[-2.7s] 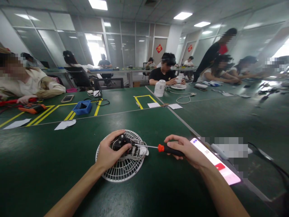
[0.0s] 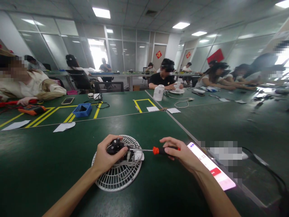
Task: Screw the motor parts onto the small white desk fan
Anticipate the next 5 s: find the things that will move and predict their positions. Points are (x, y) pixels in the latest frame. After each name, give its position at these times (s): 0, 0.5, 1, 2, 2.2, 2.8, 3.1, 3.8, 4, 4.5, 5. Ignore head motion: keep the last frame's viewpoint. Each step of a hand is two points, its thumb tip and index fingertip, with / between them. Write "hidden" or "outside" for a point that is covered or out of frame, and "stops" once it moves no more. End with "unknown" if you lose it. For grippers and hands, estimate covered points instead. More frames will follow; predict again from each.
white fan grille with black motor: (117, 162) (111, 164) (111, 165) (112, 165) (112, 166) (112, 165) stops
red and black screwdriver: (158, 151) (153, 155) (153, 155) (152, 154) (152, 157) (153, 156) (153, 153) stops
left hand: (125, 147)/(122, 140) (117, 152)/(113, 135) (116, 153)/(122, 149) (116, 153)/(120, 150) (116, 153)/(120, 150) (116, 152)/(119, 150) (117, 152)/(120, 150) (116, 153)/(120, 150) (116, 153)/(120, 150) (116, 153)/(119, 150) (117, 154)/(112, 144)
right hand: (163, 149)/(160, 143) (157, 148)/(154, 148) (158, 145)/(153, 148) (156, 156)/(154, 148) (155, 147)/(151, 150) (156, 147)/(152, 151) (157, 157)/(156, 147) (158, 156)/(158, 146) (159, 144)/(155, 146) (159, 155)/(162, 150) (158, 148)/(156, 146)

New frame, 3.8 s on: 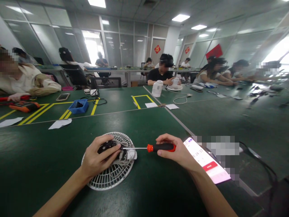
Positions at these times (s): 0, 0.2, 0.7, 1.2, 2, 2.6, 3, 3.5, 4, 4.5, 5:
left hand: (115, 149)/(119, 146) (115, 149)/(119, 146) (115, 149)/(118, 146) (116, 150)/(110, 140) (116, 150)/(111, 137) (115, 151)/(112, 139) stops
right hand: (157, 151)/(157, 142) (158, 140)/(153, 142) (158, 150)/(160, 145) (157, 144)/(155, 141) (157, 145)/(155, 142) (162, 137)/(155, 137) (160, 149)/(159, 138) (161, 155)/(158, 143) (161, 147)/(156, 135) (160, 157)/(155, 142) (158, 151)/(154, 138)

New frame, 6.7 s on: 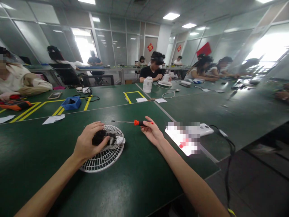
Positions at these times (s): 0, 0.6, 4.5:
white fan grille with black motor: (102, 148) (101, 148) outside
red and black screwdriver: (137, 123) (140, 129) (140, 125)
left hand: (107, 137)/(104, 127) (105, 136)/(94, 125) unknown
right hand: (143, 121)/(146, 118) (135, 117)/(141, 119) (139, 127)/(137, 122)

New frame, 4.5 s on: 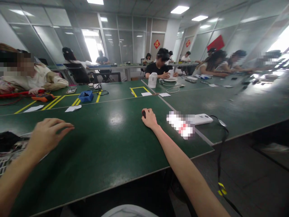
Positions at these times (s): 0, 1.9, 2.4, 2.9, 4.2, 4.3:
white fan grille with black motor: (16, 154) (16, 154) hidden hidden (126, 125) (126, 126)
red and black screwdriver: (144, 115) (148, 122) stops
right hand: (143, 117)/(142, 112) (130, 127)/(128, 125) (128, 128)/(127, 127) (127, 127)/(127, 128) (137, 113)/(137, 114) (137, 113)/(137, 114)

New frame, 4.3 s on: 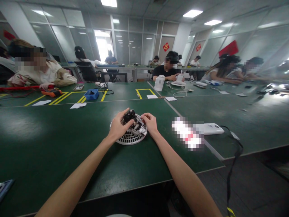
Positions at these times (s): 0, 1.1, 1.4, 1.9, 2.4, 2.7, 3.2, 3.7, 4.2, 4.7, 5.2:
white fan grille with black motor: (129, 128) (125, 125) (126, 125) (122, 124) stops
red and black screwdriver: (153, 126) (153, 126) (153, 126) (153, 126) (153, 126) (153, 126) (153, 126) (153, 126) (153, 126) (149, 119) (150, 119)
left hand: (133, 120)/(129, 109) (124, 120)/(117, 110) (124, 126)/(123, 118) (126, 127)/(129, 125) (126, 126)/(127, 125) (125, 126)/(126, 124) (123, 126)/(125, 124) (122, 126)/(122, 124) (122, 125)/(121, 124) (122, 125)/(120, 126) (123, 125)/(121, 127)
right hand: (141, 116)/(141, 117) (139, 117)/(139, 118) (134, 121)/(133, 121) (130, 126)/(128, 125) (128, 128)/(127, 126) (129, 128)/(126, 125) (128, 128)/(125, 125) (127, 130)/(123, 126) (128, 128)/(124, 124) (148, 121)/(148, 115) (149, 122)/(150, 116)

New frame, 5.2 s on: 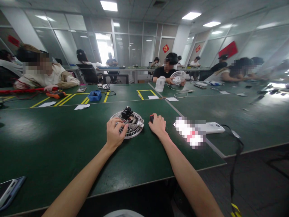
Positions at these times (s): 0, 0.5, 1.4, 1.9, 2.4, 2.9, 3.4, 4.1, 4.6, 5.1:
right hand: (151, 122)/(152, 116) (151, 121)/(152, 116) (152, 112)/(153, 109) (157, 111)/(159, 111) stops

